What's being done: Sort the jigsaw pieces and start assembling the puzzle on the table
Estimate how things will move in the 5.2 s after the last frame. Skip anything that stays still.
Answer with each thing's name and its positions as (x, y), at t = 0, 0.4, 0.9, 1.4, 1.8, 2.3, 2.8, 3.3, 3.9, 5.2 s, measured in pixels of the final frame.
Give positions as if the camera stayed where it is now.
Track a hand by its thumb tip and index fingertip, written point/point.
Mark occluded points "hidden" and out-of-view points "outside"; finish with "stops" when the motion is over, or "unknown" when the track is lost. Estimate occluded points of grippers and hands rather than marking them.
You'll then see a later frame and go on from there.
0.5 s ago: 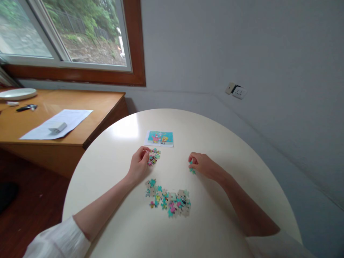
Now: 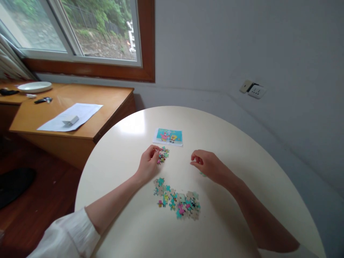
pale green jigsaw piece: hidden (161, 182) (162, 181) (195, 166) (197, 165) (201, 165) (202, 162) stops
black-and-white patterned jigsaw piece: hidden hidden hidden hidden hidden hidden (194, 204) (193, 200) (181, 183) (161, 159)
left hand: (160, 151)/(160, 152) (158, 151)/(159, 152) (159, 153)/(159, 154) (162, 154)/(162, 156) (159, 153)/(160, 155) (161, 155)/(162, 158) (161, 154)/(162, 157) (162, 155)/(163, 158) (180, 175)/(176, 182) (158, 156)/(157, 161)
right hand: (192, 164)/(192, 164) (162, 183)/(156, 180) (164, 182)/(164, 183) (196, 165)/(196, 165) (197, 164)/(198, 162) (201, 166)/(200, 167) (194, 210)/(189, 198) (191, 205)/(194, 203) (181, 183)/(177, 175) (187, 185)/(189, 187)

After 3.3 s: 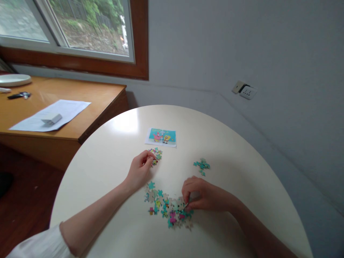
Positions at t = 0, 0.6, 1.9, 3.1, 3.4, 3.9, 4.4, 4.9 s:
black-and-white patterned jigsaw piece: (186, 206) (174, 187) (153, 161) stops
teal jigsaw piece: hidden hidden (178, 189) (179, 175) (187, 171) (196, 169) stops
left hand: (154, 158)/(155, 160) (172, 180)/(168, 186) (151, 158)/(149, 163) (157, 163)/(154, 169) (157, 163)/(155, 169) (156, 164)/(154, 170) (156, 166)/(154, 171) (161, 169)/(158, 176)
right hand: (184, 211)/(187, 209) (174, 187)/(170, 179) (180, 189)/(183, 190) (182, 176)/(180, 177) (190, 172)/(189, 173) (199, 170)/(196, 172) (180, 215)/(179, 205) (178, 198)/(180, 203)

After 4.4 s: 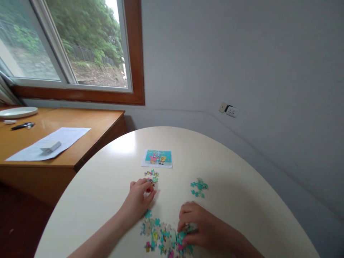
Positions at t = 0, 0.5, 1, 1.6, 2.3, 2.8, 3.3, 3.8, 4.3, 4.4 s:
teal and green jigsaw piece: (182, 230) (181, 228) (179, 211) (176, 208) (180, 200) (183, 203) (201, 186) (196, 186) stops
turquoise jigsaw piece: hidden hidden (178, 212) (173, 210) (171, 205) (169, 204) (167, 200) stops
left hand: (153, 190)/(151, 196) (157, 193)/(155, 201) (171, 207)/(168, 210) (171, 210)/(171, 212) (166, 204)/(165, 214) (164, 201)/(161, 212) (163, 200)/(164, 207) stops
right hand: (181, 249)/(179, 236) (177, 227)/(180, 233) (175, 209)/(178, 213) (174, 213)/(173, 208) (180, 209)/(174, 194) (183, 206)/(177, 197) (202, 183)/(198, 180) (196, 188)/(194, 182) (196, 189)/(196, 185) (196, 189)/(196, 186)

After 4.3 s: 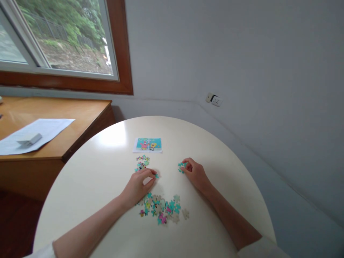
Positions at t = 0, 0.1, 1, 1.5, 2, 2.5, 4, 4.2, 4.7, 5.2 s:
turquoise jigsaw piece: (157, 176) (157, 176) (160, 181) (189, 178) (188, 174) (188, 175) hidden hidden hidden hidden
teal jigsaw piece with gray back: (186, 214) (186, 214) (186, 214) (186, 214) (186, 214) (186, 214) (183, 182) (185, 176) stops
left hand: (154, 178)/(155, 182) (154, 178)/(155, 181) (159, 183)/(160, 187) (157, 181)/(155, 185) (156, 180)/(155, 184) (157, 181)/(154, 185) (155, 180)/(153, 185) (156, 180)/(153, 185) (154, 178)/(152, 183) (147, 168)/(145, 174)
right hand: (182, 168)/(182, 165) (182, 168)/(183, 166) (159, 180)/(160, 185) (189, 174)/(192, 180) (188, 174)/(191, 174) (191, 209)/(191, 205) (182, 179)/(187, 185) (183, 175)/(189, 180) (187, 186)/(182, 185) (180, 197)/(171, 196)

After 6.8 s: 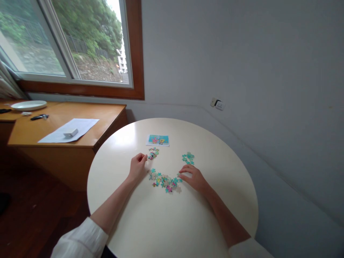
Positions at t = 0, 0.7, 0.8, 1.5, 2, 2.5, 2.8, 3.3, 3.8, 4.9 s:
grayish jigsaw piece: hidden hidden hidden hidden hidden hidden hidden (181, 175) (168, 161) (156, 159)
left hand: (147, 155)/(146, 162) (148, 156)/(146, 162) (148, 156)/(146, 163) (143, 155)/(141, 162) (143, 155)/(141, 162) (143, 156)/(141, 162) (143, 156)/(142, 162) (145, 156)/(143, 163) (160, 148)/(161, 153) (155, 159)/(156, 159)
right hand: (179, 175)/(179, 174) (180, 175)/(180, 175) (181, 173)/(180, 175) (179, 176)/(180, 175) (180, 175)/(180, 175) (180, 177)/(180, 175) (181, 178)/(180, 175) (180, 174)/(181, 173) (166, 158)/(168, 158) (175, 158)/(174, 160)

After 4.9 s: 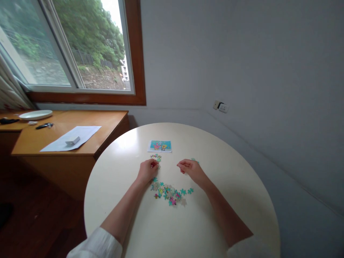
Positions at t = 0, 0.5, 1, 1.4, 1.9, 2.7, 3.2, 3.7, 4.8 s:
teal jigsaw piece: (190, 191) (189, 189) (185, 173) (187, 166) hidden hidden hidden hidden hidden
teal jigsaw piece: hidden hidden hidden hidden (183, 170) (172, 171) (186, 169) stops
left hand: (157, 166)/(158, 166) (156, 165)/(157, 164) (149, 156)/(151, 157) (156, 167)/(160, 164) (156, 168)/(159, 166) (174, 172)/(170, 171) (169, 167)/(166, 168) (165, 165)/(163, 165) (162, 163)/(160, 163)
right hand: (178, 166)/(178, 168) (191, 192)/(189, 190) (186, 175)/(185, 174) (188, 166)/(186, 168) (184, 169)/(184, 173) (174, 171)/(173, 175) (186, 170)/(188, 176) (190, 170)/(193, 176) (173, 189)/(174, 185)

